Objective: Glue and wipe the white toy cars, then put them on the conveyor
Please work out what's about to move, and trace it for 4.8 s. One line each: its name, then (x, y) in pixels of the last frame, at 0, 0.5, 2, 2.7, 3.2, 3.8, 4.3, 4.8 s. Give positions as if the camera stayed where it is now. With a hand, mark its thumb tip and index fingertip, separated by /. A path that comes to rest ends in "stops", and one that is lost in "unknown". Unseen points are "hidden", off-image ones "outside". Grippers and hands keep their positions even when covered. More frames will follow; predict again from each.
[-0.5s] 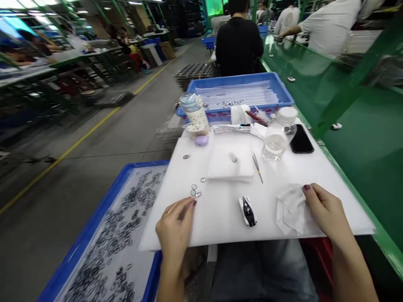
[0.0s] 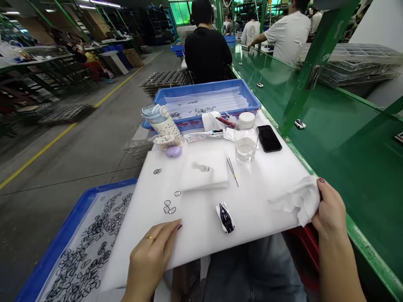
white wiping cloth: (299, 200) (341, 192) (212, 227) (231, 228) (243, 210) (241, 213) (240, 215) (263, 181)
left hand: (177, 229)/(183, 221) (175, 232)/(186, 227) (204, 232)/(211, 226) (209, 232)/(212, 227) (223, 224)/(223, 220) (221, 223)/(221, 215) (220, 223)/(222, 214) (219, 224)/(225, 210)

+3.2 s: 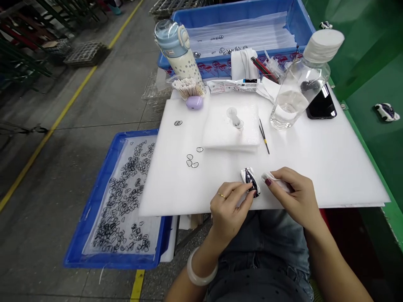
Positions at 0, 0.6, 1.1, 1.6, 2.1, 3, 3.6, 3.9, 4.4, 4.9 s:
white wiping cloth: (275, 180) (269, 182) (267, 184) (306, 153) (311, 158) stops
left hand: (250, 189)/(252, 185) (248, 188)/(250, 180) (246, 187)/(249, 179) (246, 188)/(255, 176) (246, 185)/(251, 176) stops
right hand: (267, 180)/(264, 181) (260, 183)/(258, 182) (260, 184)/(259, 183) (299, 160)/(303, 144) (258, 185)/(257, 188) (259, 185)/(258, 188) (256, 187)/(258, 188) (256, 187)/(258, 189) (264, 190)/(259, 189) (261, 200)/(249, 191)

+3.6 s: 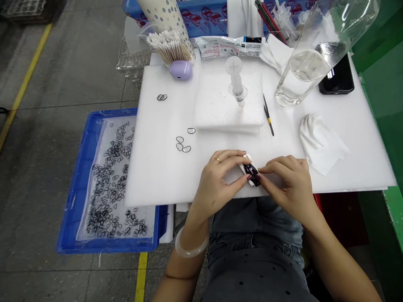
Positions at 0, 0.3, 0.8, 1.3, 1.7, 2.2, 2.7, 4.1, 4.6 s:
white and black toy car: (251, 172) (251, 172) (252, 173) (251, 171) (251, 172) (399, 129) outside stops
white and black toy car: outside outside outside outside outside outside outside (261, 176) (254, 175)
clear glue syringe: (237, 81) (237, 81) (237, 81) (237, 81) (237, 81) (237, 81) (237, 81) (361, 163) (329, 157)
left hand: (249, 174)/(251, 163) (249, 173)/(251, 165) (248, 178)/(252, 164) (248, 176)/(251, 164) (247, 177)/(249, 162) (236, 167)/(238, 161) (239, 174)/(239, 162) (259, 176)/(259, 161) (261, 176)/(259, 165)
right hand: (259, 174)/(260, 174) (258, 174)/(260, 175) (268, 177)/(262, 175) (263, 186)/(251, 178) (263, 185)/(256, 177) (374, 134)/(402, 113) outside unknown

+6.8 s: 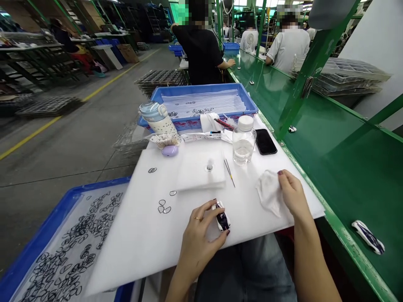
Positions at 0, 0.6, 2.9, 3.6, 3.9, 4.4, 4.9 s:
white wiping cloth: (269, 191) (325, 161) (305, 132) (289, 141) (263, 165) (250, 164) (291, 186)
clear bottle with white cap: (244, 140) (244, 140) (274, 150) (255, 146) stops
left hand: (221, 227)/(225, 211) (222, 228)/(225, 211) (166, 208)/(171, 200) (165, 211)/(169, 211) (164, 222)/(172, 215) (166, 220)/(171, 212) (177, 208)/(182, 206)
right hand: (278, 172)/(282, 185) (333, 144)/(327, 158) (292, 134)/(299, 117) (309, 105)/(300, 130) (254, 169)/(261, 166) (245, 167)/(248, 165) (298, 161)/(297, 167)

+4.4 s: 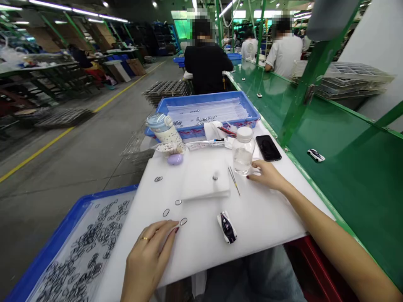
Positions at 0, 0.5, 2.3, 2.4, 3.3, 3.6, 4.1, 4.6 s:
white wiping cloth: (256, 170) (299, 195) (313, 154) (311, 153) (242, 131) (265, 139) (293, 189) (242, 183)
clear bottle with white cap: (244, 151) (244, 151) (326, 127) (309, 133) (244, 154) (241, 145) stops
left hand: (173, 229)/(179, 221) (184, 217)/(189, 214) (186, 224)/(191, 227) (188, 224)/(191, 227) (188, 232)/(187, 227) (182, 230)/(182, 223) (189, 197)/(186, 198) (193, 200)/(190, 200)
right hand: (251, 174)/(254, 171) (305, 168)/(304, 175) (326, 124)/(320, 125) (333, 124)/(315, 130) (234, 131)/(237, 130) (269, 119)/(266, 126) (322, 172)/(318, 174) (230, 196)/(239, 186)

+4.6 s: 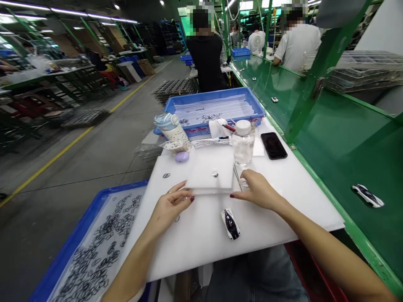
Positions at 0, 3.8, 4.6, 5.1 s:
white wiping cloth: (244, 182) (322, 187) (271, 185) (273, 185)
small black-rimmed window piece: hidden (205, 243) (205, 227) (204, 226)
left hand: (195, 198)/(193, 197) (207, 240)/(203, 236) (206, 222)/(205, 224) (203, 221)/(203, 223)
right hand: (231, 194)/(241, 185) (335, 170)/(332, 182) (258, 183)/(270, 190) (263, 179)/(270, 192)

